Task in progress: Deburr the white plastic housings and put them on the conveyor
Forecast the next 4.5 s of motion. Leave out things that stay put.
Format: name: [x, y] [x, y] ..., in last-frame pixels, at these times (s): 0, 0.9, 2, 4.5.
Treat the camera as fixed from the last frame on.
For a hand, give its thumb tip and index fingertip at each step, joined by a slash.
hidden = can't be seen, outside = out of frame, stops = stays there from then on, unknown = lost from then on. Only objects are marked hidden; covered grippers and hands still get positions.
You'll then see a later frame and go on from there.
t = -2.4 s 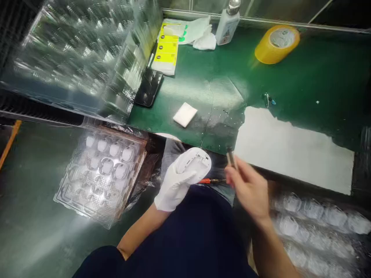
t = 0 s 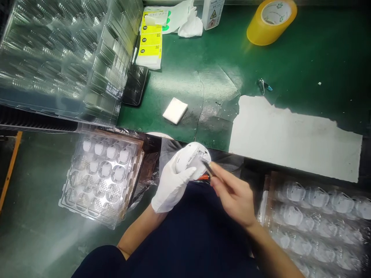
white plastic housing: [193, 160] [198, 165] [192, 158] [172, 160]
metal utility knife: [209, 170] [224, 161] [200, 175] [204, 180]
left hand: [198, 167]/[193, 144] [200, 173]/[196, 147] [195, 159]/[189, 145] [166, 159]/[166, 139]
right hand: [212, 177]/[207, 163] [216, 162]/[217, 160] [204, 178]/[196, 183] [209, 183]/[200, 172]

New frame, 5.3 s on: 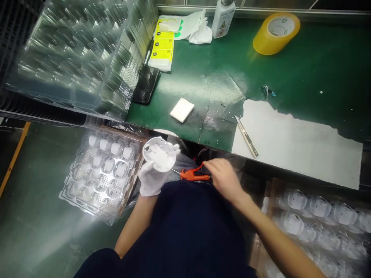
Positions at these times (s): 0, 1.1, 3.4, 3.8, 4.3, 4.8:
white plastic housing: [159, 154] hidden hidden hidden [169, 151] [202, 170]
orange air blow gun: [193, 175] [203, 171] [224, 183] [227, 182] [201, 163] hidden
left hand: [153, 159]/[161, 141] [161, 144]/[163, 140] [180, 135]/[181, 135] [176, 133]/[179, 133] [170, 143]/[168, 140] [184, 147]/[198, 151]
right hand: [214, 168]/[202, 160] [213, 176]/[209, 179] [225, 191]/[229, 194] [226, 189]/[229, 194] [202, 170]/[204, 158] [211, 172]/[211, 157]

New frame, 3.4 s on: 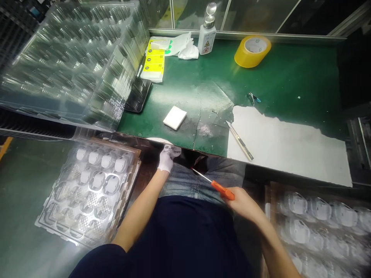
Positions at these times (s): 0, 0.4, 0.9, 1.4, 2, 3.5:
white plastic housing: hidden hidden [164, 160] [198, 179] stops
orange air blow gun: [223, 191] [226, 190] [197, 172] hidden hidden [206, 168]
left hand: [174, 144]/[176, 143] [171, 142]/[173, 142] [164, 152]/[163, 149] [179, 154]/[194, 158] [175, 159]/[194, 158] [192, 186]/[184, 167]
right hand: [225, 200]/[229, 203] [225, 198]/[229, 204] [199, 179]/[200, 166] [208, 179]/[207, 164] [210, 180]/[204, 166] [213, 194]/[217, 166]

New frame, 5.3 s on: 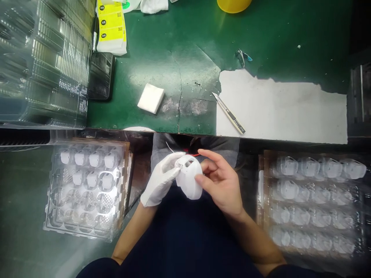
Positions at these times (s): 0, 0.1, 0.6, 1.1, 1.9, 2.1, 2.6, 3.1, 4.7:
white plastic housing: [189, 177] [189, 177] [189, 178] [188, 179] [185, 172] [184, 167] [187, 167] [189, 177] [350, 201]
left hand: [182, 166]/[183, 154] [182, 166]/[183, 154] [185, 166]/[190, 156] [186, 166]/[194, 159] [178, 159]/[181, 150] [171, 153]/[175, 149] [170, 155]/[173, 150] [181, 174]/[179, 158] [193, 161]/[186, 142]
right hand: [196, 175]/[198, 151] [201, 166]/[198, 149] [205, 162]/[199, 149] [205, 162]/[198, 151] [195, 157]/[190, 154] [194, 153]/[188, 152] [192, 157]/[186, 154] [191, 161]/[186, 158] [355, 191]/[363, 195]

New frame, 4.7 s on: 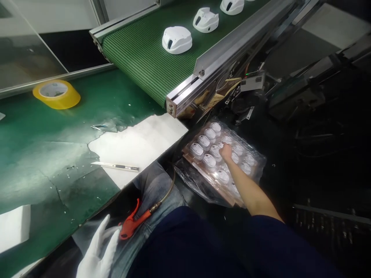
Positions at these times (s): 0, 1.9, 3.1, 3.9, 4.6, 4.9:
white plastic housing: [177, 39] hidden outside outside [80, 276] [90, 271]
metal utility knife: [117, 166] [106, 164] [115, 263] [119, 259] [122, 226] [116, 227]
right hand: [216, 141]/[220, 140] [102, 185]/[87, 183] [111, 274]/outside [113, 272]/outside [97, 260]/[101, 237] [95, 257]/[88, 242]

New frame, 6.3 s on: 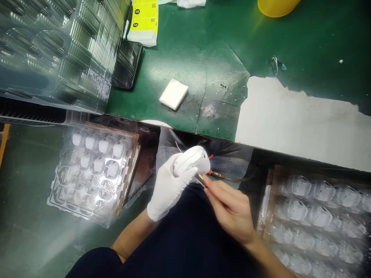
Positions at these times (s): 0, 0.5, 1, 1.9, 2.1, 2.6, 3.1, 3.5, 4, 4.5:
white plastic housing: [192, 162] [192, 163] [197, 170] [191, 161] [190, 161] [191, 164] [194, 166] [204, 172] [191, 171] [191, 170]
metal utility knife: [202, 181] [214, 175] [220, 166] [204, 180] [203, 181] [202, 184] [221, 170] [228, 166] [229, 161] [196, 189]
left hand: [197, 165]/[193, 155] [197, 164]/[195, 151] [204, 172]/[203, 156] [201, 168]/[192, 160] [200, 167]/[191, 162] [200, 170]/[193, 161] [192, 162]/[194, 157] [203, 186]/[201, 151] [206, 199]/[195, 153] [202, 202]/[187, 149]
right hand: [208, 188]/[199, 175] [212, 180]/[209, 168] [208, 172]/[213, 160] [210, 186]/[204, 173] [209, 188]/[203, 175] [208, 191]/[201, 178] [210, 176]/[211, 170] [215, 173]/[220, 165] [226, 164]/[220, 154] [205, 193]/[195, 183]

